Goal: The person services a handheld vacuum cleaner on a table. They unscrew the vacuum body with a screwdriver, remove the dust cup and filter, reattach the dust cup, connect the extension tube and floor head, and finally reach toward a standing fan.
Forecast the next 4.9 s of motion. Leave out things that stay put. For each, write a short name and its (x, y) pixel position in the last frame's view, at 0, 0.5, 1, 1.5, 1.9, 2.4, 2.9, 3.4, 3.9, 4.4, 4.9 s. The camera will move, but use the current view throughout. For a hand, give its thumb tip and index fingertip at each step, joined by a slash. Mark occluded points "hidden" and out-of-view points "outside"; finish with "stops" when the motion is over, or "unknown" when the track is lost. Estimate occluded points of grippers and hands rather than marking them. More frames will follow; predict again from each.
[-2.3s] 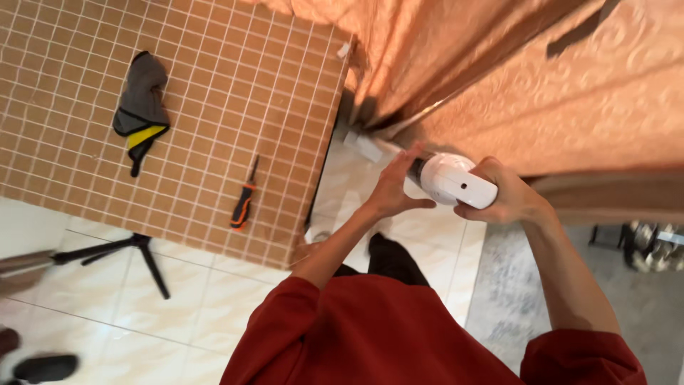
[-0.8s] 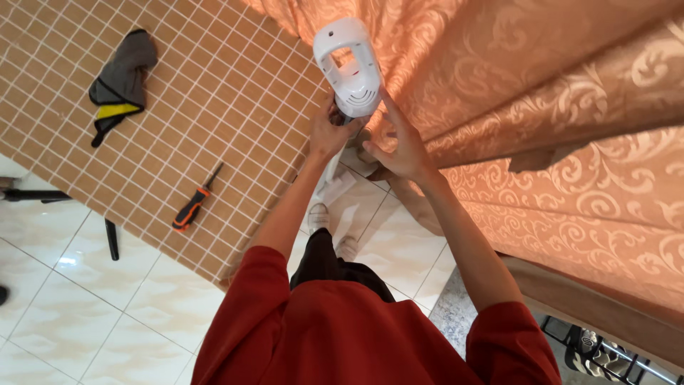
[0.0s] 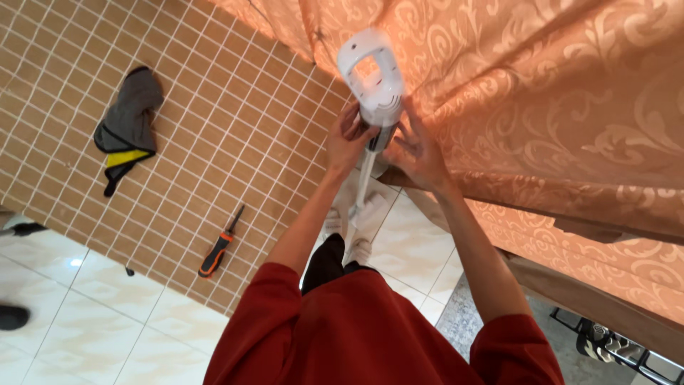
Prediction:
white stick vacuum cleaner: (379, 105) (375, 111) (379, 117) (380, 109) (390, 119) (380, 118) (386, 114) (398, 89) stops
left hand: (382, 123)/(362, 90) (384, 124)/(359, 92) (374, 98)/(364, 87) (370, 91)/(362, 75) (380, 111)/(378, 75) (370, 101)/(368, 73) (379, 108)/(361, 62) (373, 115)/(356, 64) (366, 122)/(351, 77) (366, 124)/(351, 85) (369, 118)/(354, 82)
right hand: (384, 154)/(407, 99) (377, 160)/(396, 106) (375, 157)/(398, 103) (378, 146)/(411, 94) (373, 145)/(420, 102) (362, 143)/(412, 104) (368, 140)/(415, 98) (378, 116)/(422, 81) (372, 123)/(417, 86) (375, 125)/(416, 87) (372, 118)/(409, 91)

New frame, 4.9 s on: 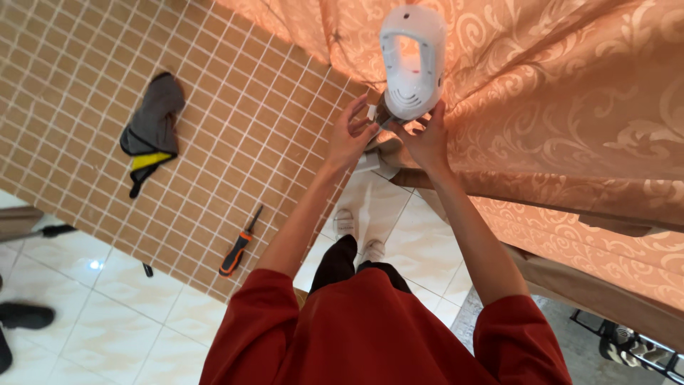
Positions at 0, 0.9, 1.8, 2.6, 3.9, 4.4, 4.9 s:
left hand: (383, 120)/(367, 85) (358, 150)/(350, 131) (325, 249)/(320, 235) (240, 314)/(235, 302) (159, 367)/(158, 355) (143, 311)/(146, 299) (131, 244)/(138, 233)
right hand: (385, 119)/(422, 92) (373, 175)/(387, 161) outside outside (231, 318)/(235, 302) (221, 265)/(227, 249) (208, 253)/(221, 239)

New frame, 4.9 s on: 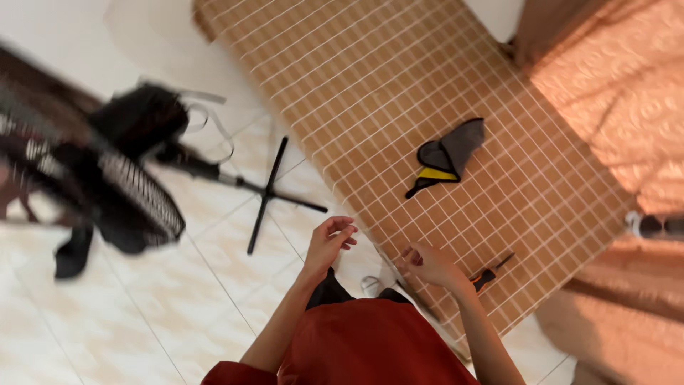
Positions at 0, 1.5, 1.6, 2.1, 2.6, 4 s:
gray and yellow cloth: (447, 156) (469, 180) (488, 200) (523, 244) (538, 245) (538, 245)
left hand: (350, 228)/(352, 221) (392, 208)/(394, 206) (406, 213)/(408, 210) (422, 218)/(424, 214) (352, 214)/(354, 208) (123, 200)/(123, 192)
right hand: (399, 265)/(405, 257) (447, 198)/(472, 186) (466, 217)/(492, 209) (499, 252)/(529, 254) (427, 196)/(443, 184) (197, 249)/(224, 183)

